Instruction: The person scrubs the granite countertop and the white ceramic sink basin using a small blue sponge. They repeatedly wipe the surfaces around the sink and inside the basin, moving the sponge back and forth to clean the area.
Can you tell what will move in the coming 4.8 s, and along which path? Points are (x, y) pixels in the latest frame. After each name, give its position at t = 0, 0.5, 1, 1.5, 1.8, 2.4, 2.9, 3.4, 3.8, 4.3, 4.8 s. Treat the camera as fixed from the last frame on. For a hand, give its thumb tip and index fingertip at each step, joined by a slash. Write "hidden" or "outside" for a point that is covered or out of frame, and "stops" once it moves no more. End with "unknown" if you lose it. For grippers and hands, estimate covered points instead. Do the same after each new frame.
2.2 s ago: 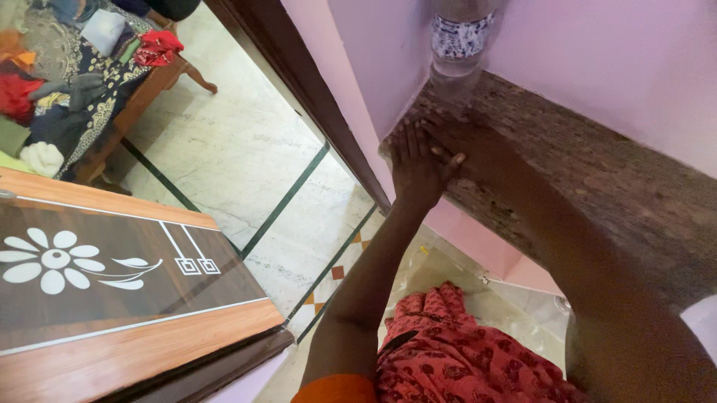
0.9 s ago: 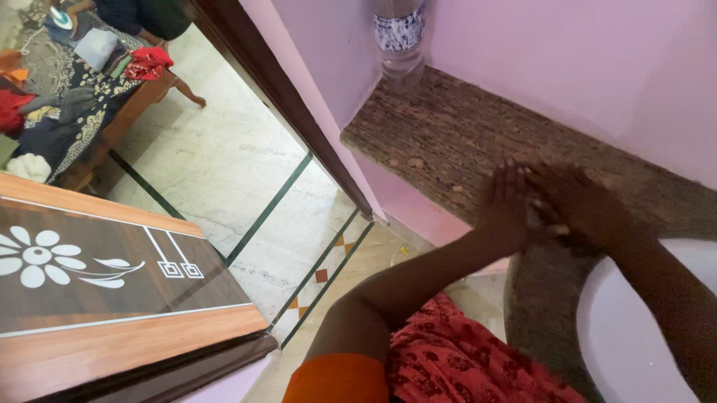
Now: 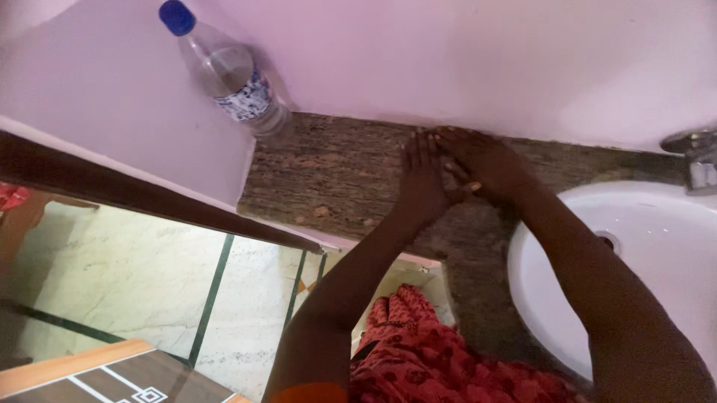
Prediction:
small blue sponge: hidden hidden hidden outside outside outside (528, 284) (553, 306) (524, 235) (584, 185) outside
left hand: (477, 188)/(429, 135) (641, 214)/(613, 141) (644, 211)/(646, 159) (595, 195)/(643, 156) (587, 198)/(642, 161) (550, 238)/(593, 205) (570, 222)/(579, 199) (572, 206)/(578, 185) (569, 204)/(572, 178) (547, 228)/(549, 187) (551, 226)/(558, 186)
right hand: (447, 170)/(437, 138) (624, 177)/(627, 145) outside outside outside outside (533, 312)/(529, 282) (562, 328)/(549, 294) (525, 261)/(524, 237) (588, 197)/(589, 176) outside

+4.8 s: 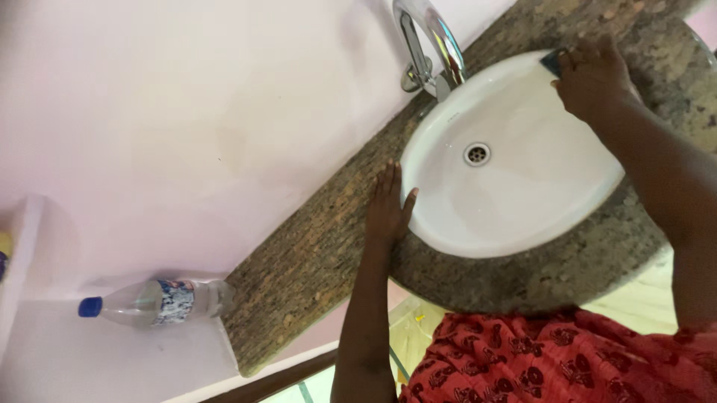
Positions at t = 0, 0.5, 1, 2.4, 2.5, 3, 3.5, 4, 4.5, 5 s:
small blue sponge: (555, 62) (600, 186) (552, 272) hidden hidden hidden hidden hidden hidden outside
left hand: (416, 192)/(395, 165) (437, 212)/(430, 184) (503, 249)/(501, 227) (515, 251)/(500, 244) (548, 247)/(522, 240) outside/(683, 181) outside outside (689, 40)/(660, 3) (593, 44)/(575, 17)
right hand: (550, 81)/(558, 43) (552, 212)/(591, 216) (552, 306)/(545, 277) (636, 169)/(674, 125) (638, 164)/(669, 120) (699, 114)/(689, 73) (677, 23)/outside outside outside outside

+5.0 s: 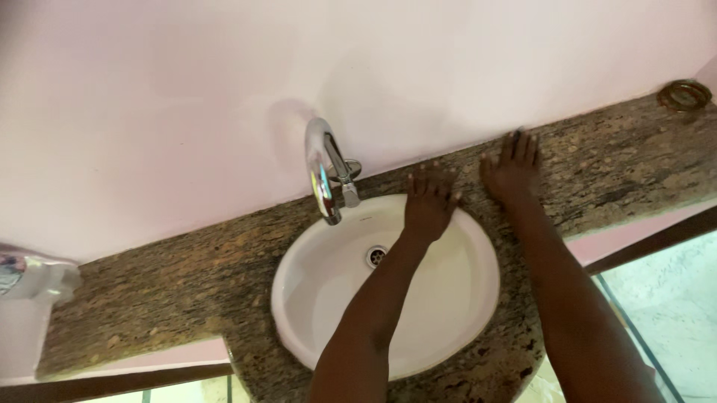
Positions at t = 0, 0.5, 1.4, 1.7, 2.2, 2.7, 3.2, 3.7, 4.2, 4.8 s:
small blue sponge: (516, 138) (459, 154) hidden hidden (245, 328) (262, 238) (256, 315) (285, 225) (258, 282) (232, 284)
left hand: (458, 196)/(453, 169) (392, 202)/(385, 178) (263, 242)/(255, 226) (239, 271)/(236, 252) (287, 357)/(274, 316) (298, 258)/(284, 230) (286, 353)/(284, 316) (309, 259)/(306, 229) (283, 315)/(281, 280) (198, 263)/(175, 251)
right hand: (482, 153)/(511, 128) (418, 169)/(441, 147) (269, 233)/(269, 207) (242, 302)/(234, 278) (301, 314)/(306, 295) (303, 342)/(320, 322) (301, 344)/(318, 323) (303, 337)/(318, 325) (307, 339)/(324, 328) (337, 316)/(350, 309)

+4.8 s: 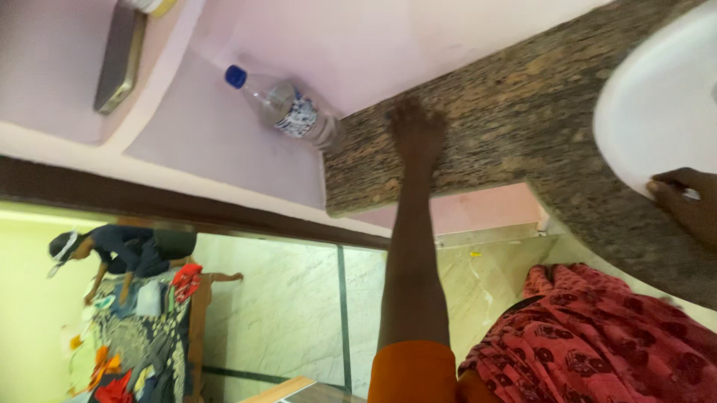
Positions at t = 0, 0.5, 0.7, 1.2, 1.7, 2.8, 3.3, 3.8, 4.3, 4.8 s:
small blue sponge: (505, 126) (478, 127) (467, 128) hidden hidden hidden hidden hidden hidden hidden
left hand: (438, 111)/(409, 99) (412, 158)/(382, 145) (533, 143)/(494, 112) (486, 122)/(460, 101) (488, 78)/(442, 78) (556, 47)/(542, 29) (571, 62)/(544, 39) (570, 60)/(545, 34) (531, 53)/(519, 35) (454, 112)/(441, 91)
right hand: (641, 179)/(652, 175) (652, 158)/(660, 156) (667, 167)/(681, 164) (672, 177)/(683, 177) (647, 180)/(654, 181) (563, 57)/(556, 23) outside outside (563, 20)/outside (545, 227)/(510, 193)

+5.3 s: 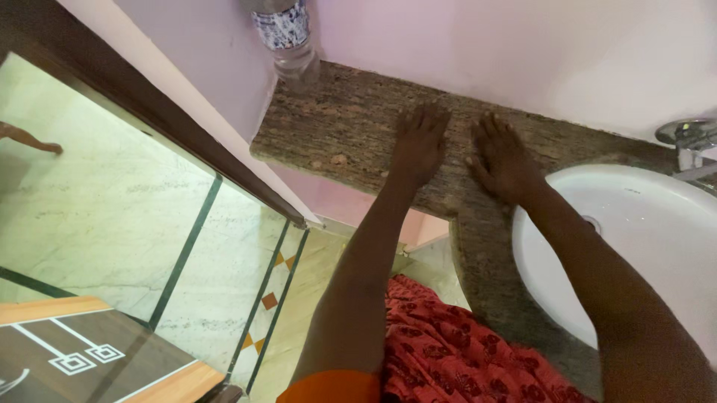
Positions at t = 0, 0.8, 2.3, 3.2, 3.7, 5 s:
small blue sponge: hidden hidden (606, 344) outside outside hidden
left hand: (443, 136)/(446, 110) (447, 137)/(444, 112) (608, 312)/(597, 280) outside/(686, 370) outside outside
right hand: (465, 164)/(471, 124) (481, 146)/(492, 114) (546, 355)/(574, 326) outside outside outside

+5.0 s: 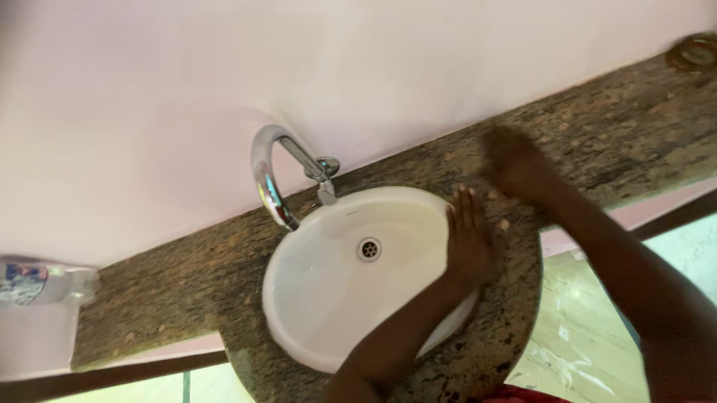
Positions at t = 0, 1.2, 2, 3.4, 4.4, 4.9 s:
left hand: (502, 223)/(473, 190) (314, 212)/(298, 191) (221, 261)/(230, 242) (284, 264)/(253, 241) (276, 250)/(247, 230) (201, 278)/(201, 265)
right hand: (482, 156)/(500, 116) (336, 179)/(358, 153) (247, 311)/(235, 279) (363, 276)/(387, 236) (366, 299)/(383, 291) (233, 296)/(200, 282)

